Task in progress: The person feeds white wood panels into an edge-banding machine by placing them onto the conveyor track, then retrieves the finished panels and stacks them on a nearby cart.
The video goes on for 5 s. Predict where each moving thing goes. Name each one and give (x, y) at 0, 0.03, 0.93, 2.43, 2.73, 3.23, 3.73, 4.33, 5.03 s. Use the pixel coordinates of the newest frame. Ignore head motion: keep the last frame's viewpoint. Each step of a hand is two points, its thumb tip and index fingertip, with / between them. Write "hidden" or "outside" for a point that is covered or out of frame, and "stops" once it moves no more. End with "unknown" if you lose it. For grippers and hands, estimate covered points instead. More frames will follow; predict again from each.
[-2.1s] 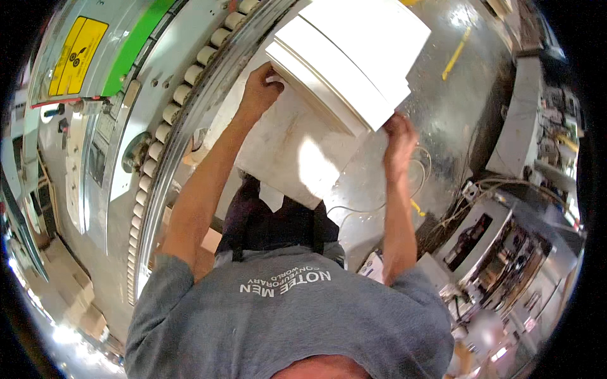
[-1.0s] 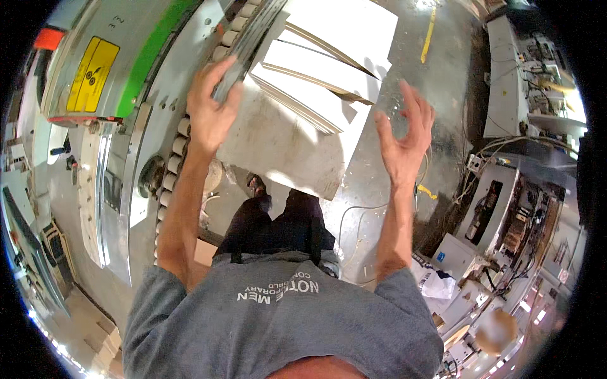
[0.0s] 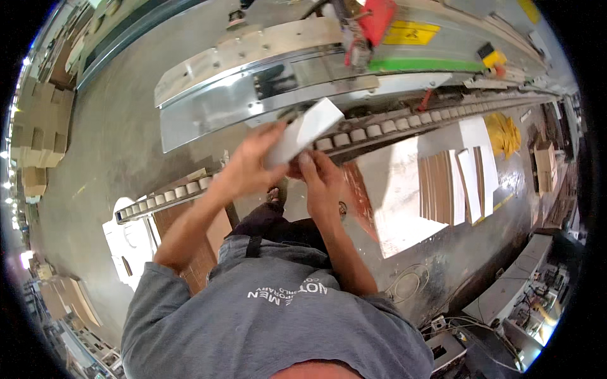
narrow white wood panel: (303, 133) (293, 124) (261, 76) (337, 88) hidden hidden hidden hidden hidden
narrow white wood panel: (457, 187) (457, 187) (457, 187) (464, 174) (452, 153) (272, 76) (262, 71) (293, 63) (332, 53)
left hand: (288, 167)/(285, 121) (274, 159)/(273, 114) (229, 94)/(229, 88) (317, 96)/(317, 85) (358, 163)/(365, 115) (256, 98)/(258, 77) (235, 94)/(233, 84) (264, 82)/(263, 75) (325, 61)/(319, 53)
right hand: (309, 157)/(302, 154) (300, 150)/(292, 149) (258, 85)/(256, 91) (463, 183)/(475, 167) (456, 156)/(464, 139) (275, 103)/(288, 90) (260, 85)/(260, 88) (291, 74)/(292, 75) (365, 119)/(375, 101)

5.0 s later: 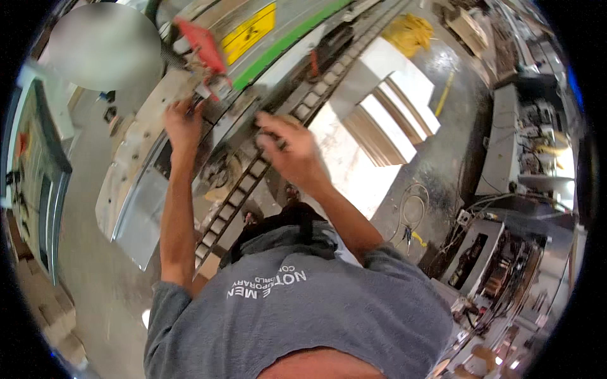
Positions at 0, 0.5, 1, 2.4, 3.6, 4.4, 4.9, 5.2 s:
narrow white wood panel: (389, 128) (381, 109) (250, 152) (168, 137) hidden hidden hidden hidden
narrow white wood panel: hidden hidden (380, 130) (380, 130) (379, 117) (166, 167) (149, 165) (154, 156)
right hand: (263, 139)/(261, 117) (382, 126)/(393, 109) (262, 152)/(255, 152) (178, 146)/(180, 145) (381, 130)/(390, 112) (183, 178)/(185, 162) (164, 169)/(169, 171) (169, 161)/(174, 163)

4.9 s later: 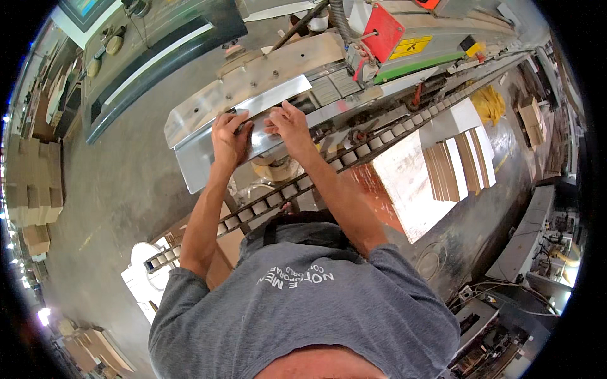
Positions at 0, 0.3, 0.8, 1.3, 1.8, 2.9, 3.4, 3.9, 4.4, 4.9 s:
narrow white wood panel: (269, 99) (277, 94) (315, 76) (331, 69) hidden hidden hidden hidden hidden hidden
narrow white wood panel: (457, 168) (457, 168) (457, 168) (457, 168) (454, 159) (264, 101) (268, 98) (296, 84) (322, 75) hidden
left hand: (248, 125)/(247, 113) (255, 116)/(253, 108) (290, 98)/(288, 91) (318, 82)/(313, 74) (314, 113)/(312, 101) (246, 132)/(241, 118) (247, 123)/(245, 116) (274, 107)/(273, 99) (310, 91)/(311, 85) (327, 97)/(320, 83)
right hand: (272, 113)/(274, 117) (279, 108)/(281, 113) (316, 87)/(316, 93) (398, 133)/(406, 117) (444, 162)/(454, 148) (269, 116)/(271, 108) (273, 112)/(272, 111) (300, 97)/(298, 94) (325, 100)/(330, 88) (417, 159)/(424, 147)

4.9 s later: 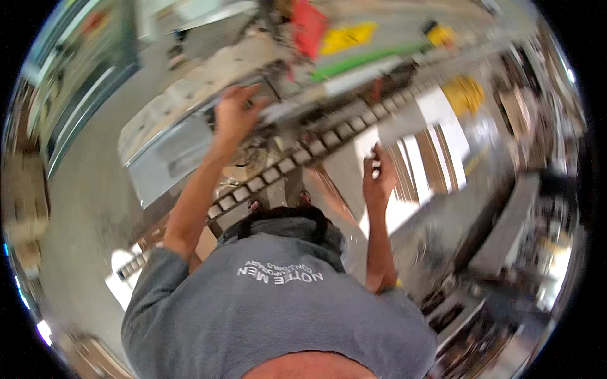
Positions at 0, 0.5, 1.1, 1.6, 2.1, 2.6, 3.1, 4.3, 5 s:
narrow white wood panel: (415, 168) (410, 160) (251, 130) (200, 112) (201, 112) (231, 92) (261, 76) hidden hidden
narrow white wood panel: hidden hidden (411, 168) (411, 168) (411, 168) (411, 168) (411, 168) (323, 141) (190, 120)
left hand: (263, 102)/(256, 88) (254, 150)/(255, 141) (238, 159)/(230, 138) (186, 139)/(178, 127) (188, 134)/(183, 126) (215, 115)/(212, 108) (257, 90)/(254, 84) (292, 172)/(283, 139) (180, 146)/(172, 132)
right hand: (367, 161)/(375, 147) (403, 166)/(417, 153) (259, 136)/(253, 128) (199, 130)/(201, 129) (201, 127)/(208, 130) (231, 105)/(237, 110) (271, 99)/(273, 91) (342, 135)/(337, 123) (196, 137)/(199, 131)

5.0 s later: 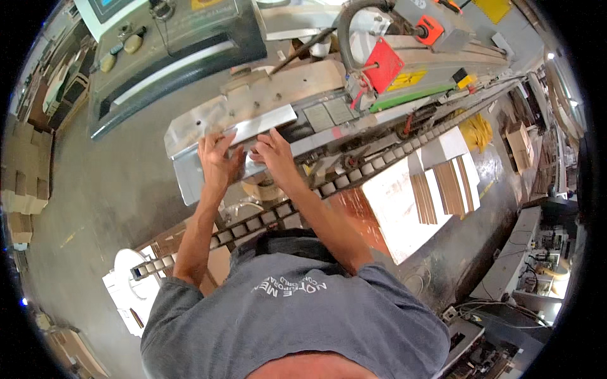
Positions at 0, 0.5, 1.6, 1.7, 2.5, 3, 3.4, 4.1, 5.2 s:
narrow white wood panel: (258, 125) (258, 124) (335, 97) (338, 96) hidden hidden hidden hidden hidden
narrow white wood panel: (435, 194) (435, 194) (435, 194) (435, 194) (404, 173) (264, 130) (256, 125) (263, 122) hidden
left hand: (238, 148)/(235, 133) (235, 144)/(231, 134) (328, 107)/(327, 99) (330, 106)/(329, 98) (353, 183)/(353, 153) (254, 150)/(253, 132) (235, 147)/(229, 133) (241, 143)/(236, 131) (326, 102)/(319, 92)
right hand: (259, 142)/(260, 138) (259, 141)/(262, 140) (363, 147)/(368, 132) (371, 152)/(375, 138) (417, 173)/(413, 164) (273, 143)/(273, 133) (257, 138)/(263, 141) (265, 135)/(269, 139) (406, 167)/(416, 154)

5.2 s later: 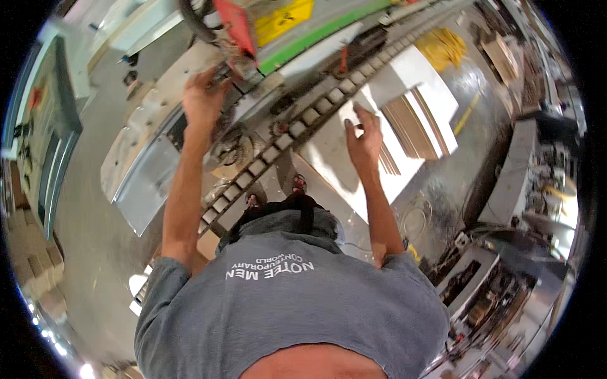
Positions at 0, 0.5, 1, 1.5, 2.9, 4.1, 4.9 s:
narrow white wood panel: (393, 148) (385, 139) (184, 136) (165, 134) (225, 79) hidden hidden
narrow white wood panel: hidden hidden (387, 149) (387, 149) (387, 149) (188, 135) (157, 138)
left hand: (225, 80)/(216, 71) (244, 142)/(235, 121) (187, 157)/(173, 138) (158, 159)/(147, 152) (221, 97)/(213, 92) (194, 160)/(186, 145) (160, 156)/(151, 147)
right hand: (347, 123)/(357, 104) (381, 134)/(391, 124) (200, 145)/(199, 133) (172, 148)/(179, 143) (247, 109)/(247, 93) (212, 136)/(211, 123) (170, 151)/(177, 150)

